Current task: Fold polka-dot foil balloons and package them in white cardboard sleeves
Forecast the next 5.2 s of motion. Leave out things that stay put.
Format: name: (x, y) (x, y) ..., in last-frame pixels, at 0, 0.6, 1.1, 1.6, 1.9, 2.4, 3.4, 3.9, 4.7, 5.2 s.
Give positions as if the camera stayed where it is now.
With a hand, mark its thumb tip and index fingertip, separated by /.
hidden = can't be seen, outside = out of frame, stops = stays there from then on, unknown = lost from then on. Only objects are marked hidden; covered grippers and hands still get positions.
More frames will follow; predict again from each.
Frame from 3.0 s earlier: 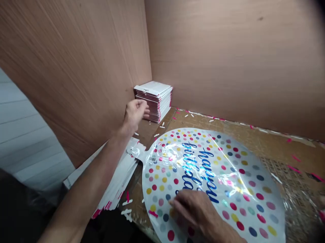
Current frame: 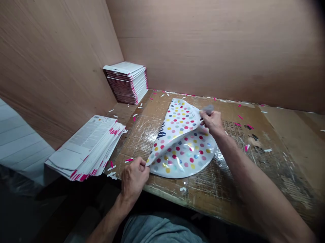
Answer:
polka-dot foil balloon: (181, 140) (180, 144) (179, 167) (173, 177) (170, 174) (172, 139) (178, 133) (169, 154) (164, 140) (166, 138)
left hand: (149, 166)/(147, 171) (172, 166)/(170, 149) (176, 180)/(176, 156) (165, 162)/(168, 155) (182, 156)/(183, 143) (147, 144)/(158, 147) (172, 150)/(170, 132) (150, 168)/(155, 164) (149, 152)/(150, 143) (153, 148)/(160, 140)

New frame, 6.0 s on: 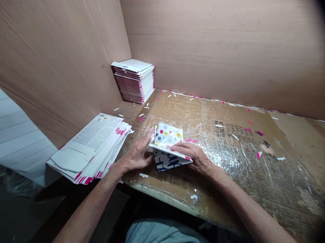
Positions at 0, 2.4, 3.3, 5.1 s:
polka-dot foil balloon: (169, 146) (191, 181) (174, 176) hidden
white cardboard sleeve: (86, 140) hidden (157, 142) (187, 154)
right hand: (176, 156)/(168, 150) (190, 166)/(197, 172) (174, 158)/(180, 155) (177, 176)/(169, 165)

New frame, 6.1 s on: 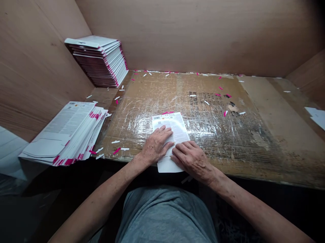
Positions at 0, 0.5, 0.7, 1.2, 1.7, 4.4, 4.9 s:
white cardboard sleeve: (171, 140) (177, 142) (177, 142) (176, 140) (174, 134) hidden hidden
left hand: (173, 144)/(175, 135) (179, 145)/(182, 137) (179, 147)/(182, 139) (177, 159)/(174, 155) (170, 149)/(163, 148) unknown
right hand: (171, 153)/(174, 154) (190, 160)/(192, 160) (177, 155)/(182, 157) (185, 171)/(180, 163) (183, 156)/(184, 145) unknown

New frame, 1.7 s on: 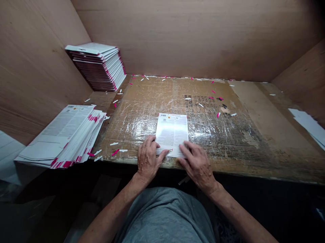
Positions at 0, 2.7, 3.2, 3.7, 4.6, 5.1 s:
white cardboard sleeve: (172, 136) hidden hidden (90, 48) stops
bunch of polka-dot foil balloons: hidden hidden hidden outside (170, 131) (173, 129)

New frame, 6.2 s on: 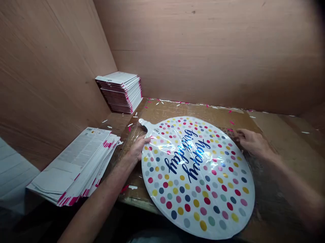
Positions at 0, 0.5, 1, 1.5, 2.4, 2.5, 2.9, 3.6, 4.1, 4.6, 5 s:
bunch of polka-dot foil balloons: (196, 172) (188, 159) (188, 158) (182, 159) (189, 161) (189, 162) (178, 163) (184, 158) stops
polka-dot foil balloon: (196, 172) (188, 159) (187, 158) (183, 159) (191, 159) (190, 159) (190, 158) (197, 155) (204, 158) (206, 156) (197, 160)
left hand: (154, 139)/(155, 134) (147, 144)/(145, 142) unknown
right hand: (235, 129)/(232, 131) (199, 147)/(200, 142) (128, 144)/(130, 143) unknown

